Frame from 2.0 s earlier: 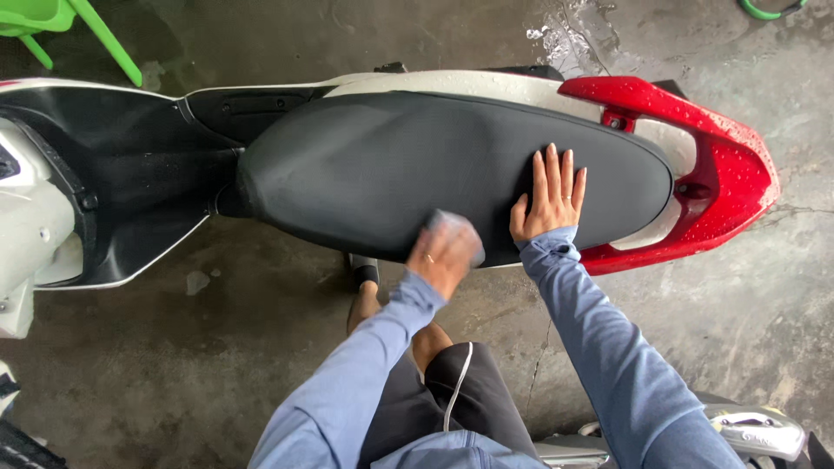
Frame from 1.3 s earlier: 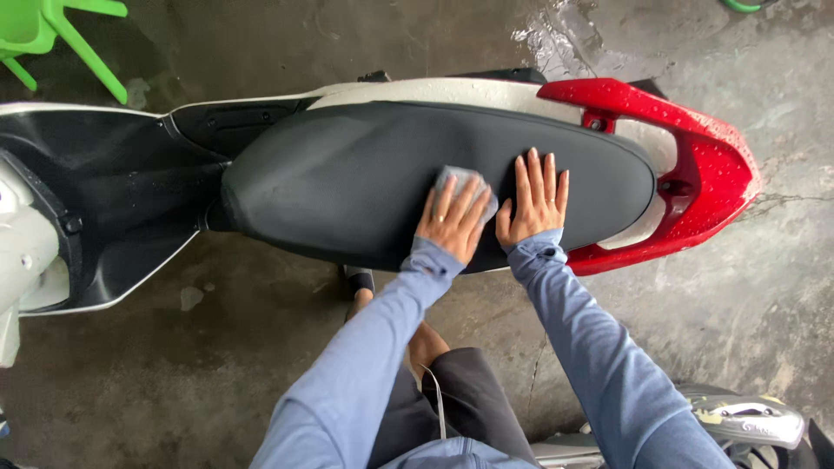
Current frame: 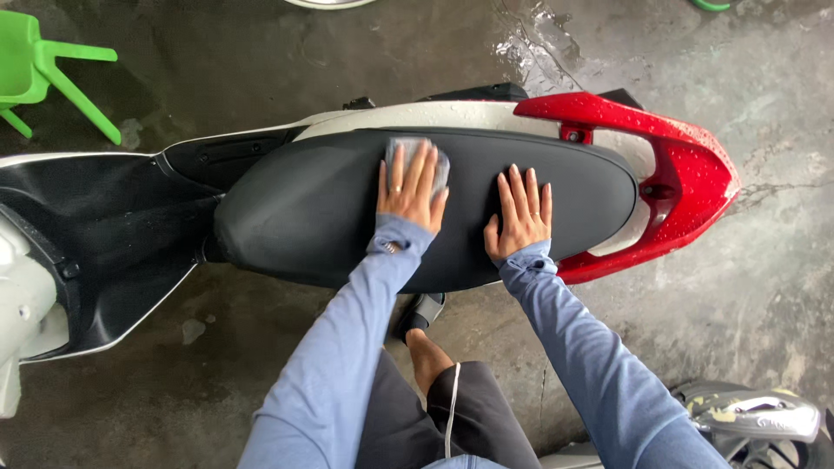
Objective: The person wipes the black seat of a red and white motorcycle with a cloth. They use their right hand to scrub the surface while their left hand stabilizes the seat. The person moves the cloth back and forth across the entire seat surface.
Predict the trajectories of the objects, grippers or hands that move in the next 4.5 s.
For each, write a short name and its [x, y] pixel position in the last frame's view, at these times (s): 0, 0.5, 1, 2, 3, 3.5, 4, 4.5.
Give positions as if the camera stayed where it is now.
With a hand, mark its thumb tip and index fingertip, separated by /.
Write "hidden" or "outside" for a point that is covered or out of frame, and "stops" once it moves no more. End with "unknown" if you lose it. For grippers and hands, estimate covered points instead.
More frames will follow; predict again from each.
small gray cloth: [417, 167] [373, 151] [360, 196] [261, 241] [427, 258] [396, 139] [428, 173] [351, 168]
left hand: [441, 181]/[430, 142] [402, 162]/[387, 128] [375, 199]/[367, 164] [296, 242]/[279, 215] [432, 261]/[433, 234] [430, 158]/[426, 123] [436, 183]/[437, 147] [383, 175]/[375, 145]

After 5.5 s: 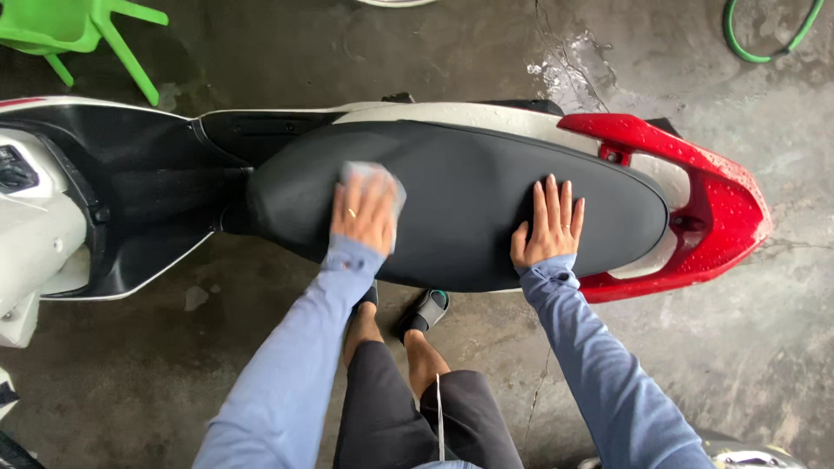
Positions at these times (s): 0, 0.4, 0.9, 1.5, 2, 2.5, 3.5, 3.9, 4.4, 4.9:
small gray cloth: [373, 195] [338, 194] [323, 231] [417, 230] [501, 199] [489, 182] [514, 168] [538, 151] [540, 200] [595, 186]
left hand: [378, 203]/[375, 171] [369, 216]/[370, 185] [329, 231]/[326, 205] [438, 230]/[424, 202] [428, 226]/[428, 190] [419, 232]/[428, 195] stops
right hand: [524, 225]/[536, 181] [523, 222]/[536, 180] [522, 223]/[534, 180] [523, 221]/[535, 177] [467, 234]/[468, 198] [461, 196]/[462, 161] [492, 181]/[497, 141] [512, 175]/[521, 134] [517, 212]/[532, 171] [548, 210]/[572, 173]

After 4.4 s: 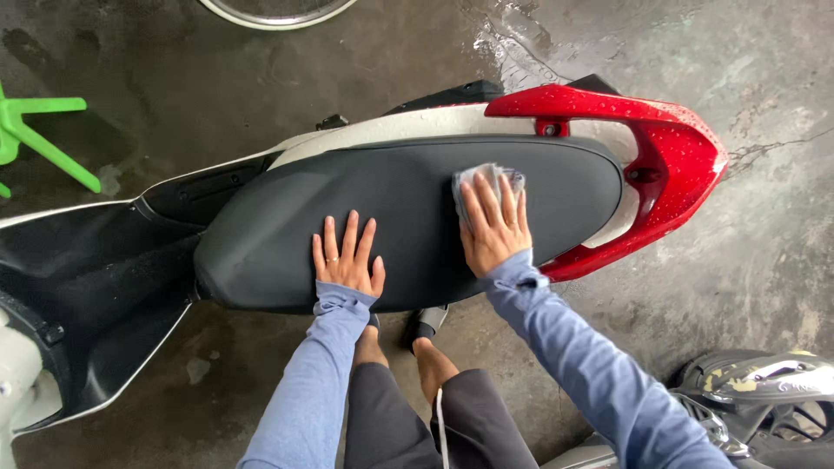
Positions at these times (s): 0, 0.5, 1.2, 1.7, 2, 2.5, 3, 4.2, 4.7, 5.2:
small gray cloth: [489, 194] [540, 166] [544, 217] [566, 210] [546, 217] [515, 241] [544, 216] [520, 262] [589, 160] [482, 176]
right hand: [470, 212]/[471, 168] [500, 202]/[512, 160] [513, 242]/[524, 207] [532, 234]/[543, 201] [512, 239]/[521, 206] [496, 248]/[501, 214] [511, 239]/[522, 205] [504, 268]/[519, 240] [560, 171]/[576, 145] [474, 188]/[464, 160]

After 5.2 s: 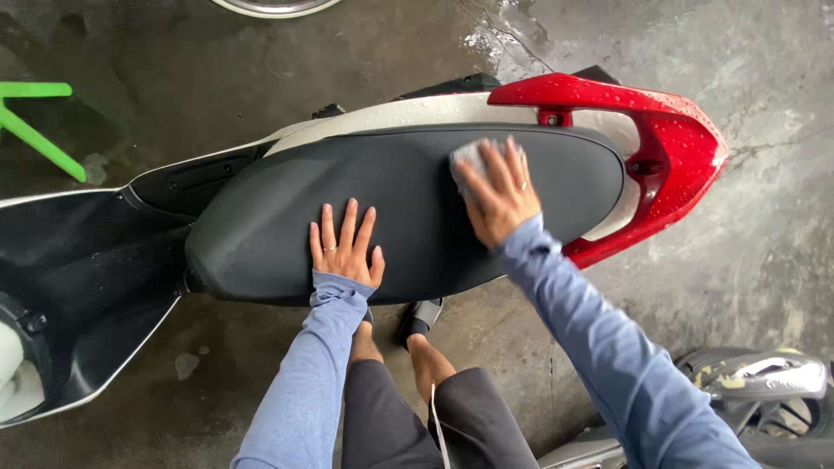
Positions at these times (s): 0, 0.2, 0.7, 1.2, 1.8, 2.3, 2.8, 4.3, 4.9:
small gray cloth: [485, 169] [492, 139] [440, 138] [446, 177] [495, 210] [506, 207] [469, 247] [534, 125] [435, 122]
right hand: [476, 182]/[467, 153] [454, 168]/[455, 131] [421, 157]/[412, 127] [432, 199]/[421, 168] [471, 235]/[471, 206] [487, 232]/[487, 202] [456, 264]/[451, 239] [501, 153]/[508, 112] [408, 146]/[400, 119]

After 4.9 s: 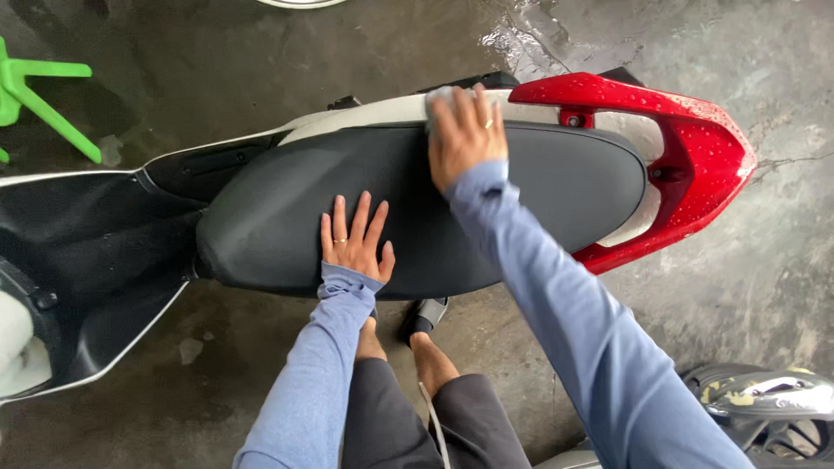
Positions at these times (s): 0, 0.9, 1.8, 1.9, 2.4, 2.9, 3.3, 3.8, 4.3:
small gray cloth: [459, 116] [492, 197] [560, 196] [546, 211] [569, 184] [555, 231] [612, 212] [589, 138] [468, 162]
right hand: [430, 139]/[423, 111] [463, 227]/[463, 198] [525, 219]/[537, 189] [518, 233]/[531, 204] [533, 209]/[546, 175] [542, 236]/[553, 203] [584, 222]/[600, 191] [548, 171]/[564, 131] [456, 172]/[445, 142]

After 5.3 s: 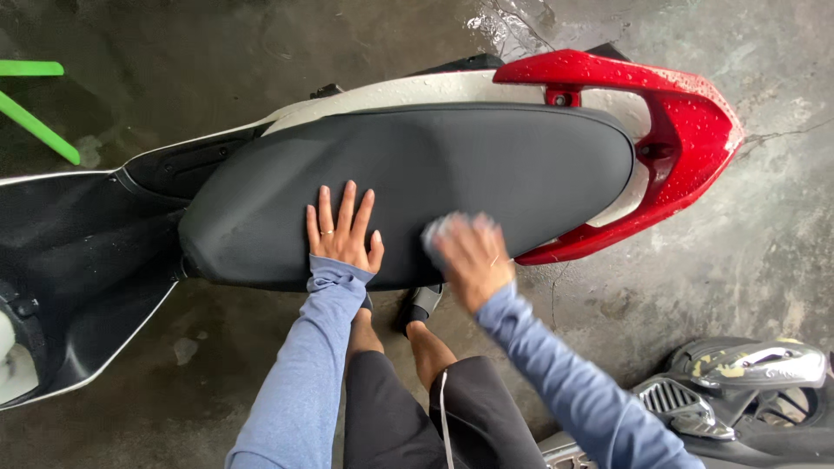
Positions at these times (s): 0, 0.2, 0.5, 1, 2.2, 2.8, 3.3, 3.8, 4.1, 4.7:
small gray cloth: [456, 242] [513, 212] [526, 207] [558, 185] [396, 154] [383, 124] [375, 147] [316, 151] [293, 160] [275, 185]
left hand: [376, 232]/[374, 191] [375, 233]/[372, 191] [374, 235]/[371, 193] [375, 232]/[372, 191] [423, 181]/[402, 141] [407, 143]/[398, 103] [400, 162]/[391, 126] [350, 156]/[342, 124] [327, 162]/[319, 133] [310, 185]/[305, 159]
right hand: [453, 247]/[439, 221] [488, 232]/[500, 200] [499, 228]/[514, 196] [524, 211]/[535, 176] [432, 165]/[434, 121] [473, 177]/[469, 132] stops

